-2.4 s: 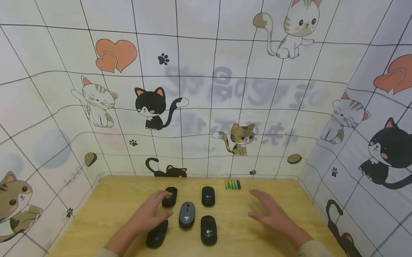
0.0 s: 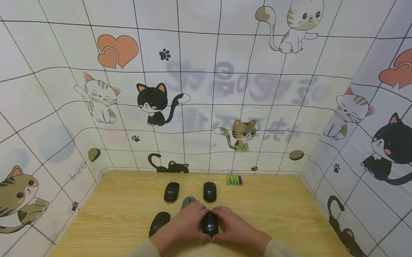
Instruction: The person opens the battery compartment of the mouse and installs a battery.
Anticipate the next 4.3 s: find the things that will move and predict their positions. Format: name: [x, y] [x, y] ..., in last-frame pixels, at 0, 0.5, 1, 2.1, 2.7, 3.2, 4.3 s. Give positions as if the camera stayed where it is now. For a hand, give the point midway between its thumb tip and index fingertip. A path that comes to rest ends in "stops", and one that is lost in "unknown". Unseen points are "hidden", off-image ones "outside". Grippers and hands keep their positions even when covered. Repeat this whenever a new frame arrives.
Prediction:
black wireless mouse: [210, 223] [211, 219] [211, 217] [213, 210] [215, 208] [216, 209] [216, 217]
left hand: [214, 226] [215, 218] [214, 217] [216, 211] [217, 208] stops
right hand: [212, 225] [214, 219] [214, 219] [218, 211] [218, 208] stops

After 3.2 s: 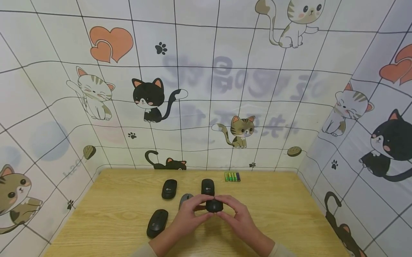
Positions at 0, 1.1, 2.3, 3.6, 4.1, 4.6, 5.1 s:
black wireless mouse: [214, 206] [214, 215] [214, 219] stops
black battery cover: hidden [215, 206] [215, 207] [214, 207] [215, 206] [217, 201] [221, 196]
right hand: [219, 206] [217, 205] [216, 208] [216, 208] [217, 206] [220, 203] [224, 197]

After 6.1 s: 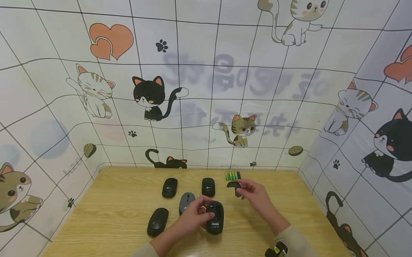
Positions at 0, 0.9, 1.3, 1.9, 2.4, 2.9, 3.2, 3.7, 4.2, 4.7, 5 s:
right hand: [238, 186] [243, 184] [243, 185] [243, 186] [243, 186] [244, 186] [245, 186] [247, 182] [244, 174] stops

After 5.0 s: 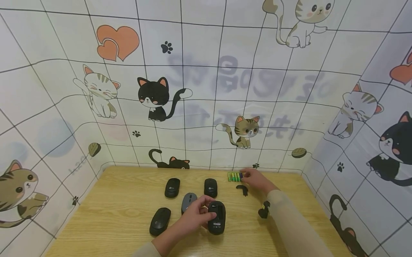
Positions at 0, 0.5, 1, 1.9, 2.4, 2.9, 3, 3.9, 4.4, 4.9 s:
purple battery: [241, 176] [244, 176] [245, 175] [232, 182] [229, 187] [225, 193] [224, 194] [220, 205] [220, 208] [220, 209]
right hand: [243, 176] [246, 177] [246, 174] [234, 180] [231, 184] [226, 188] [226, 189] [221, 197] [220, 200] [220, 201]

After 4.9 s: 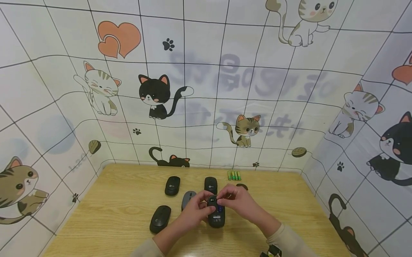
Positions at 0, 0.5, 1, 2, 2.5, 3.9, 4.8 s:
black wireless mouse: [216, 212] [216, 211] [217, 210] [218, 209] [219, 206] [231, 190] [231, 189]
purple battery: [220, 207] [220, 206] [220, 205] [221, 202] [221, 200] [233, 186] [233, 185]
left hand: [218, 202] [217, 202] [218, 201] [220, 199] [220, 196] [232, 191] [232, 190]
right hand: [220, 200] [219, 201] [220, 198] [220, 200] [221, 205] [234, 191] [235, 190]

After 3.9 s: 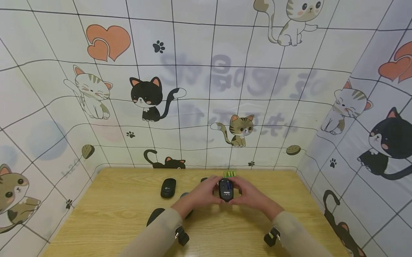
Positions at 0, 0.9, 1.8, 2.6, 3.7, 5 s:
left hand: [228, 191] [228, 190] [226, 191] [225, 188] [208, 186] [211, 186]
right hand: [230, 191] [231, 190] [229, 191] [228, 190] [212, 186] [210, 187]

